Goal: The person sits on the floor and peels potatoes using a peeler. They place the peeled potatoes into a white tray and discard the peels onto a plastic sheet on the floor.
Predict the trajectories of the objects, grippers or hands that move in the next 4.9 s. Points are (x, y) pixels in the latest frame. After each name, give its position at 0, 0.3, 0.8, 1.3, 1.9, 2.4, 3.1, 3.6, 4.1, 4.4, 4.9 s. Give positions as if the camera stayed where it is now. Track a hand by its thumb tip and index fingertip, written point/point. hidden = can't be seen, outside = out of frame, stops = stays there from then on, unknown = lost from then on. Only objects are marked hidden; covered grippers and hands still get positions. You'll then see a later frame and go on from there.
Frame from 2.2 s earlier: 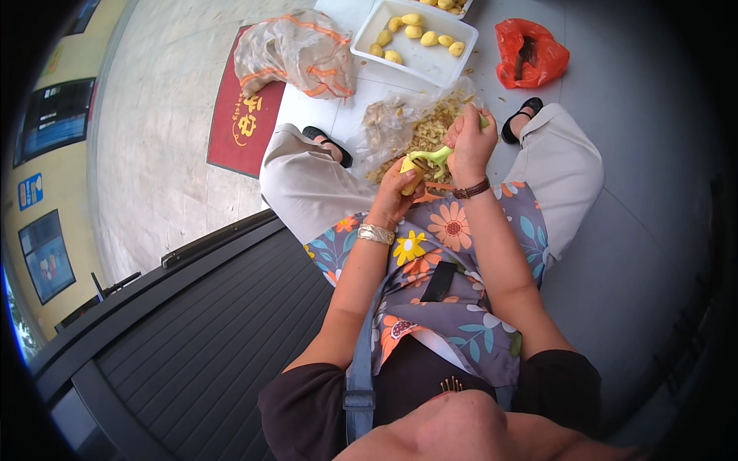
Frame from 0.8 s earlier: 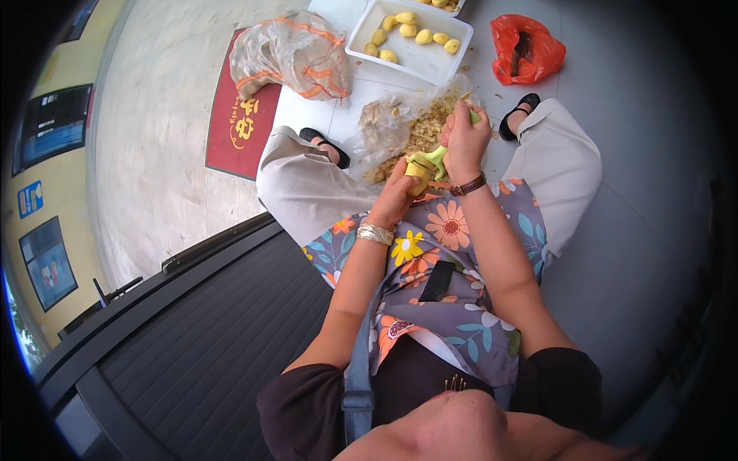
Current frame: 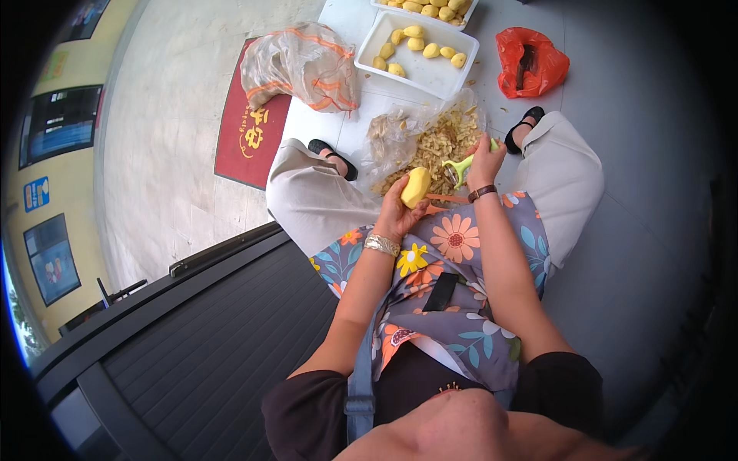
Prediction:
peeled yellow potato: (415, 187) (408, 165) (429, 41) stops
large oval potato: hidden hidden hidden hidden hidden hidden (351, 91) (427, 183) stops
light green peeler: (465, 165) (455, 182) (446, 196) (439, 202) (432, 204) (427, 213) (433, 165) (454, 165) (458, 150) (444, 168) (447, 166)
left hand: (404, 176)/(418, 177) (402, 155)/(411, 151) (424, 182)/(424, 178) (375, 135)/(369, 133) (283, 66)/(275, 73) (296, 82)/(286, 85) (350, 77)/(363, 92) (406, 167)/(431, 172) (409, 166)/(427, 164) stops
right hand: (483, 133)/(485, 137) (462, 154)/(466, 155) (451, 167)/(458, 168) (443, 173)/(446, 177) (439, 185)/(442, 190) (435, 196)/(438, 200) (448, 143)/(449, 148) (470, 113)/(473, 119) (474, 101)/(478, 105) (467, 113)/(473, 117) (471, 114)/(476, 117)

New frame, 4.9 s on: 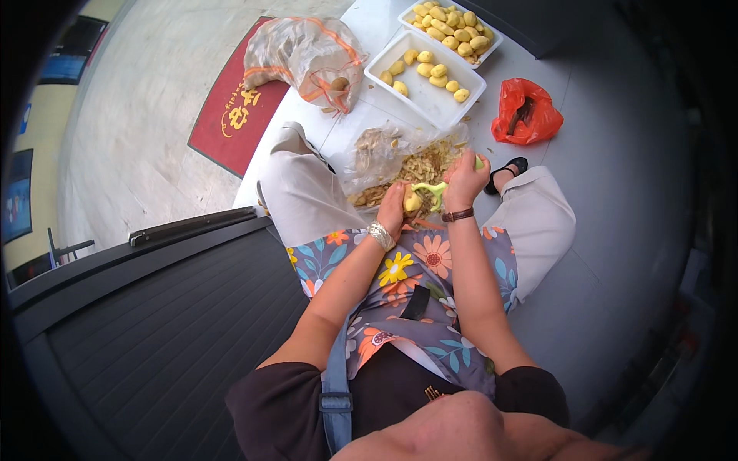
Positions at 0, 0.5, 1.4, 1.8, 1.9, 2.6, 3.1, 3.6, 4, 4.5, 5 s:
light green peeler: (438, 189) (452, 180) (449, 183) (449, 186) (439, 190) (448, 180) (450, 179) (447, 174) (425, 187) (444, 176) (446, 176)
right hand: (472, 148)/(476, 152) (480, 147)/(481, 152) (483, 149)/(484, 154) (480, 150)/(482, 153) (470, 149)/(473, 151) (477, 148)/(481, 153) (474, 146)/(478, 149) (476, 143)/(479, 148) (455, 150)/(458, 154) (476, 142)/(476, 147) (480, 146)/(482, 149)

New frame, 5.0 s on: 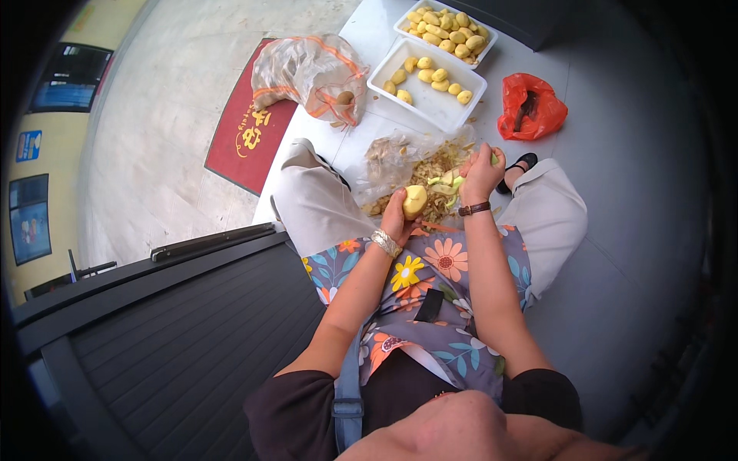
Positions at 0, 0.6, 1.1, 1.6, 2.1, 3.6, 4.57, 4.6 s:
light green peeler: (452, 179) (455, 176) (426, 200) (429, 199) (434, 196) (435, 195) (432, 190) (432, 190)
right hand: (482, 145)/(484, 148) (478, 138)/(480, 141) (453, 155)/(455, 159) (459, 153)/(459, 161) (463, 153)/(465, 159) (464, 150)/(465, 157) stops

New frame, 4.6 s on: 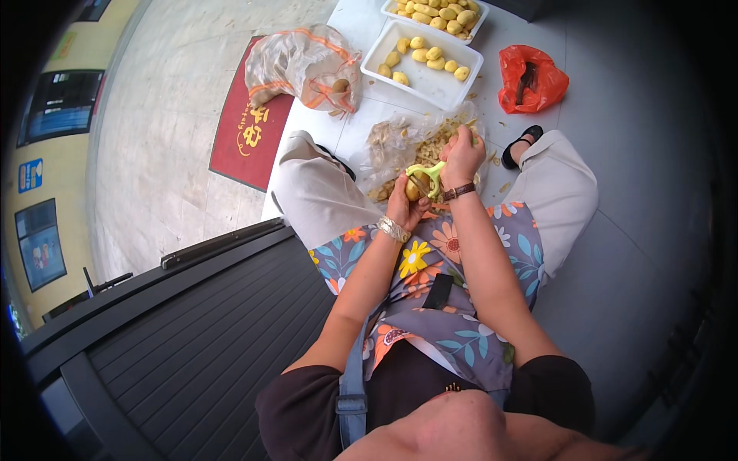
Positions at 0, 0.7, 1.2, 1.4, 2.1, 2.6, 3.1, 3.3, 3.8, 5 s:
large oval potato: (417, 186) (417, 188) (415, 185) (417, 187) (407, 173) (425, 184) (429, 191) stops
light green peeler: (435, 171) (442, 171) (451, 162) (448, 164) (464, 167) (465, 170) (443, 189) (454, 172) (446, 179) (439, 182)
left hand: (403, 171)/(421, 175) (400, 174)/(422, 180) (398, 172)/(420, 179) (401, 173)/(424, 180) (389, 169)/(410, 162) (432, 197)/(421, 175) (437, 206)/(431, 187) (439, 209)/(434, 190) (438, 204)/(423, 180) (439, 203)/(424, 178)
right hand: (462, 126)/(462, 131) (462, 121)/(463, 131) (473, 115)/(473, 122) (470, 118)/(472, 125) (492, 128)/(492, 134) (493, 125)/(493, 132) (459, 137)/(460, 140) (473, 132)/(474, 135) (468, 130)/(472, 133) (462, 136)/(467, 136)

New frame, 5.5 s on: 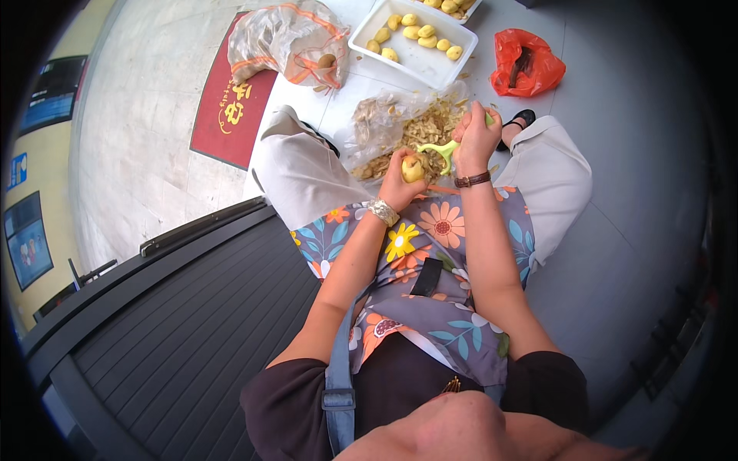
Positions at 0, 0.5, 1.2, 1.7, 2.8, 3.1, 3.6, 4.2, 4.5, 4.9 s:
large oval potato: (412, 168) (417, 174) (415, 169) (420, 172) (414, 172) (414, 173) (407, 168) (406, 164) (397, 161) (403, 162)
left hand: (425, 183)/(413, 155) (422, 184)/(413, 158) (430, 181)/(415, 155) (429, 187)/(419, 157) (426, 184)/(411, 158) (427, 187)/(412, 161) (423, 184)/(411, 156) (405, 166)/(409, 154) (398, 153)/(403, 153) (402, 155)/(409, 159)
right hand: (475, 103)/(479, 109) (478, 104)/(482, 105) (485, 106)/(488, 110) (481, 102)/(484, 105) (469, 114)/(470, 118) (485, 108)/(485, 117) (480, 106)/(480, 113) (477, 119)/(483, 121) (470, 141)/(472, 143) (465, 154)/(470, 154)

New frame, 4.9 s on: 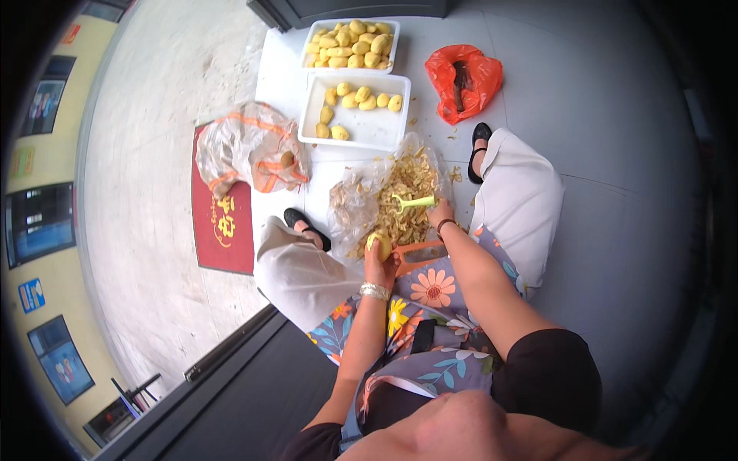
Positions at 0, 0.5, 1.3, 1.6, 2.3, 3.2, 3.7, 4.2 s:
large oval potato: (378, 244) (404, 253) (372, 232) (357, 238) (355, 245) (355, 240) (350, 242) (350, 245)
cleaver with brown handle: (460, 83) (456, 86) (415, 129) (376, 245) (380, 270) (362, 266) (362, 269) (383, 237)
left hand: (374, 239)/(383, 238) (403, 247)/(408, 248) (372, 237)/(365, 221) (365, 238)/(351, 227) (369, 247)/(348, 239) (349, 246)/(352, 238) (349, 249)/(349, 241) (347, 252)/(344, 235)
right hand: (435, 203)/(440, 200) (457, 114)/(463, 109) (447, 176)/(450, 175) (426, 278)/(426, 265) (430, 297)/(425, 283) (415, 295)/(410, 283) (412, 299)/(411, 285) (418, 279)/(414, 272)

